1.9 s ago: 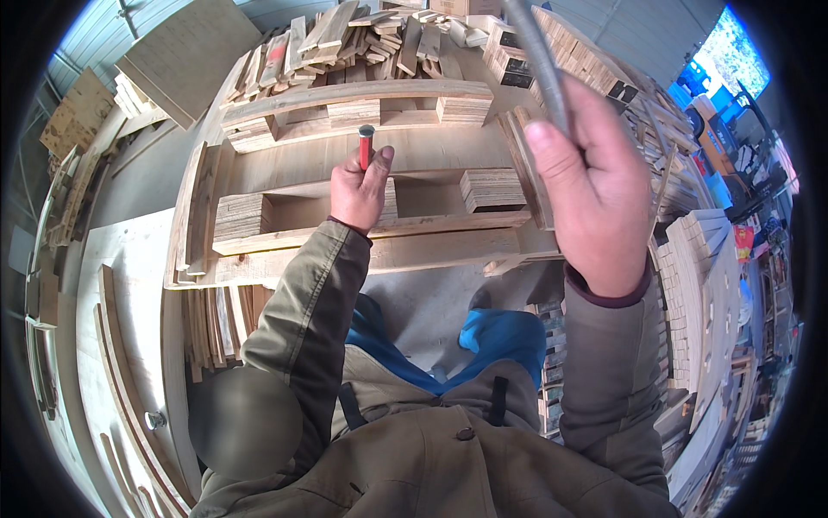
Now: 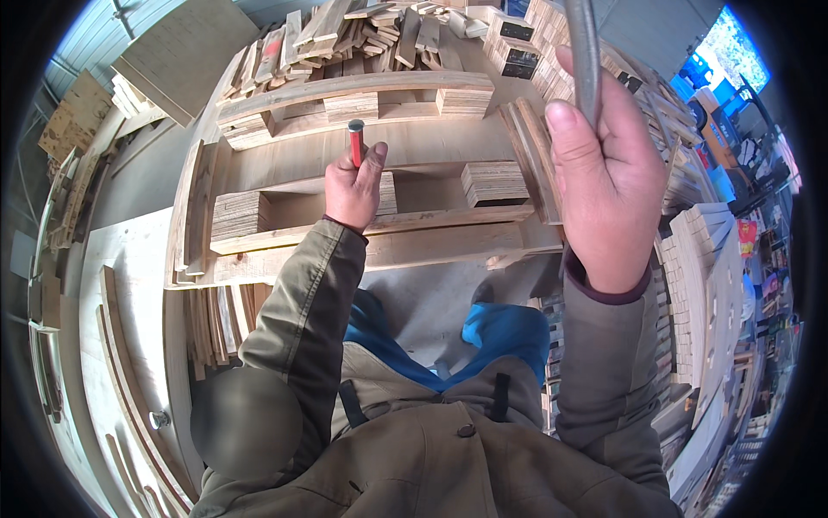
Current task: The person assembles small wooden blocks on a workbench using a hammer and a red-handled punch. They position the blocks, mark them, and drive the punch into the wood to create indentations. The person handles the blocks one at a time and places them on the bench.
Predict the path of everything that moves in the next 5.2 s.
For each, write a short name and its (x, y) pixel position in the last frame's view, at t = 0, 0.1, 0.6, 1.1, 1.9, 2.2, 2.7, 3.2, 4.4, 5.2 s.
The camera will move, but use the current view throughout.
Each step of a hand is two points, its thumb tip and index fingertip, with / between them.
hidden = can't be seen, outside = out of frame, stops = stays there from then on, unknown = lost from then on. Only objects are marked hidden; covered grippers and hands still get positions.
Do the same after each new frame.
steel claw hammer: (583, 52) (525, 63) (546, 61) (465, 68) (566, 60) (437, 115) (403, 136) (482, 173) (428, 233) (472, 205)
red steel punch: (357, 148) (357, 147) (355, 148) (354, 150) (355, 153) (349, 156) (350, 164) (344, 160) hidden hidden
left hand: (382, 147)/(375, 174) (381, 147)/(375, 174) (380, 147)/(371, 176) (379, 149)/(372, 177) (380, 151)/(371, 180) (374, 153)/(366, 182) (375, 155)/(364, 184) (374, 153)/(365, 172) (387, 227)/(377, 243) (333, 172)/(336, 211)
right hand: (539, 121)/(547, 78) (501, 144)/(511, 104) (519, 123)/(529, 85) (499, 145)/(507, 105) (536, 112)/(550, 69) (498, 166)/(495, 130) (462, 176)/(466, 149) (474, 215)/(481, 214) (424, 226)/(420, 205) (477, 245)/(482, 209)

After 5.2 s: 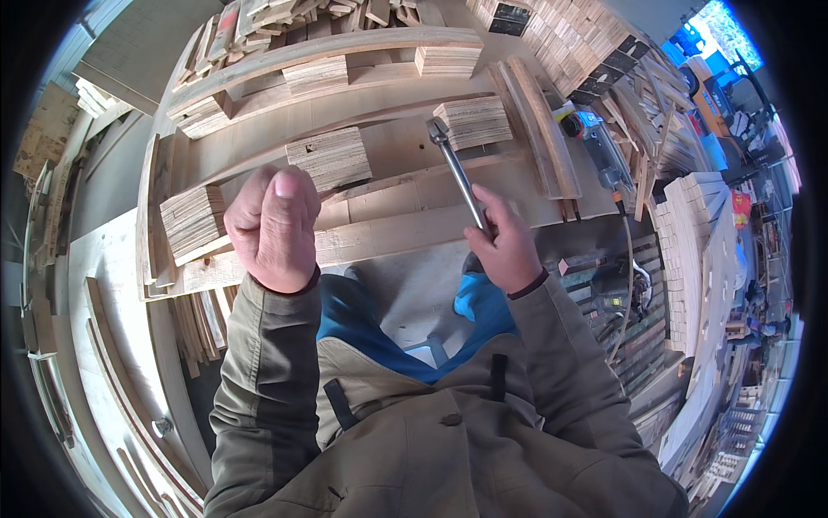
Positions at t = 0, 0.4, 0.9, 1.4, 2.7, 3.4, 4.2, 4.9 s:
steel claw hammer: (463, 184) (479, 218) (437, 202) (428, 209) stops
red steel punch: hidden (316, 177) (316, 154) (316, 117) (326, 200) (325, 204) (327, 191) (333, 187)
thin wooden slat: (356, 194) (356, 194) (356, 194) (356, 194) (356, 194) (331, 199) (322, 202) (319, 200)
left hand: (280, 172)/(293, 219) (273, 99)/(278, 159) (298, 59)/(304, 108) (297, 69)/(318, 73) (308, 125)/(297, 146) (308, 126)/(297, 143) stops
right hand: (470, 228)/(474, 187) (494, 231)/(484, 212) (442, 204)/(439, 185) (308, 98)/(322, 76) (323, 278)/(351, 271) (335, 264)/(357, 259) (359, 185)/(360, 198) (365, 172)/(370, 190)

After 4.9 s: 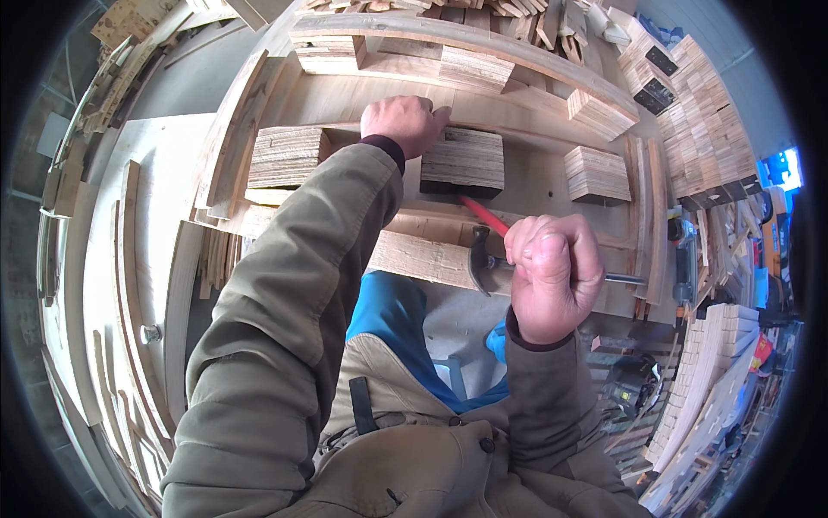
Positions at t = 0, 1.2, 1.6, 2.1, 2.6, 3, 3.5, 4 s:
red steel punch: (497, 224) (476, 211) (328, 177) (294, 163) (270, 173) (267, 194) (265, 230) (274, 239)
thin wooden slat: (446, 211) (369, 209) (369, 209) (369, 209) (340, 202) (340, 205) (389, 212) (394, 214)
slat with three plywood blocks attached: (462, 161) (472, 159) (458, 159) (451, 161) (476, 164) (480, 161) (473, 164) (474, 165)
left hand: (448, 113)/(425, 123) (310, 118)/(300, 132) stops
right hand: (543, 230)/(532, 246) (584, 162)/(555, 200) (464, 59)/(411, 125) (385, 43)/(351, 103) (316, 91)/(304, 136) (318, 150)/(310, 184) (270, 274)/(287, 276) (272, 308)/(297, 302)

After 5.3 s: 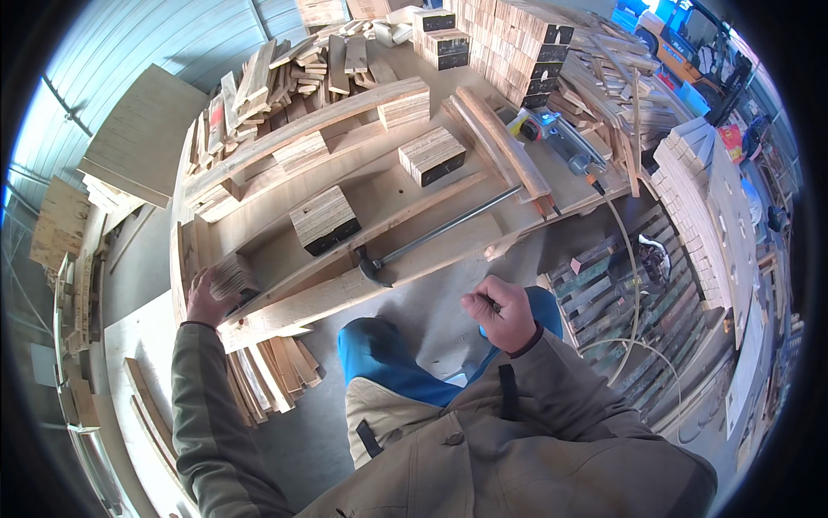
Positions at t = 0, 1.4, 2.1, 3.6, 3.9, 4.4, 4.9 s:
red steel punch: (493, 306) (511, 312) (508, 309) (425, 94) (424, 90) (405, 96) (413, 116)
slat with three plywood blocks attached: (325, 219) (318, 221) (320, 217) (333, 204) stops
left hand: (233, 297)/(213, 269) (229, 304)/(200, 283) (242, 251)/(217, 235) (349, 198)/(330, 180) stops
right hand: (462, 300)/(477, 304) (492, 303)/(502, 311) (504, 284)/(508, 295) (410, 28)/(412, 45) (394, 28)/(400, 40) (356, 38)/(360, 47) (397, 65)/(407, 81)

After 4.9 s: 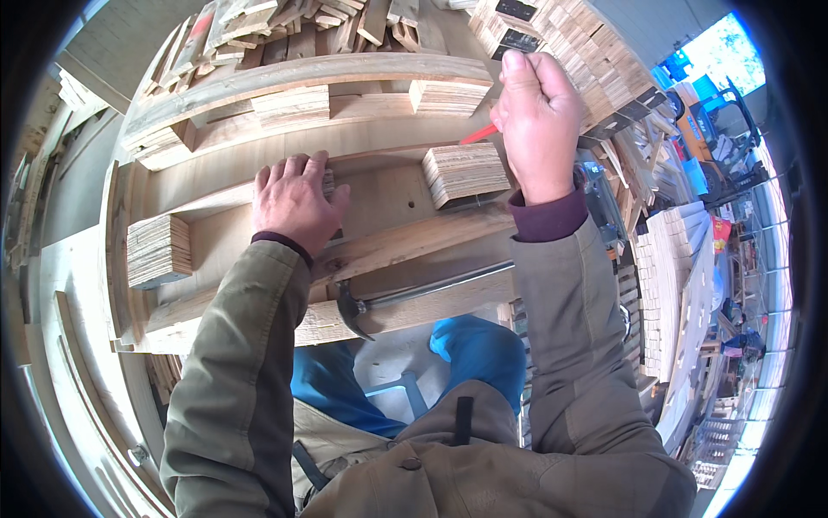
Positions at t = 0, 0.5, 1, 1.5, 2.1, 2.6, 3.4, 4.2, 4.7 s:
red steel punch: (489, 131) (469, 87) (484, 112) (496, 141) (499, 104) (496, 94) (487, 91) (502, 111) (477, 84)
right hand: (504, 49)/(503, 76) outside/(446, 2) (492, 20)/(491, 43) (536, 84)/(524, 105) (532, 9)/(519, 27) outside/(507, 15) outside/(493, 12) (529, 28)/(526, 50) outside/(474, 8)

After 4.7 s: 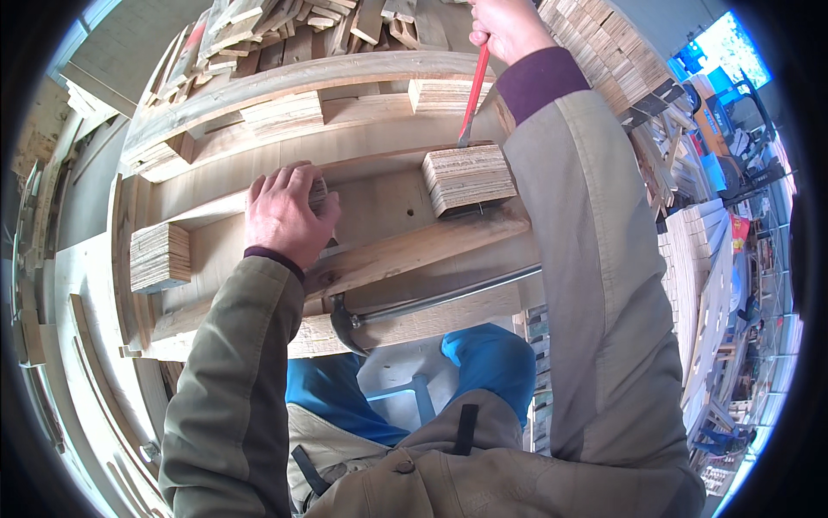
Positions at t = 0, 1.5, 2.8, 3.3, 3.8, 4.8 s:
red steel punch: (479, 80) (486, 89) (519, 203) (501, 127) (492, 148) (484, 116)
left hand: (327, 197)/(316, 175) (329, 194)/(313, 172) (325, 194)/(302, 155) (329, 189)/(310, 156) stops
right hand: outside outside/(470, 7) (586, 241)/(571, 239) (515, 44)/(512, 70) (535, 80)/(527, 105) (488, 28)/(491, 48)

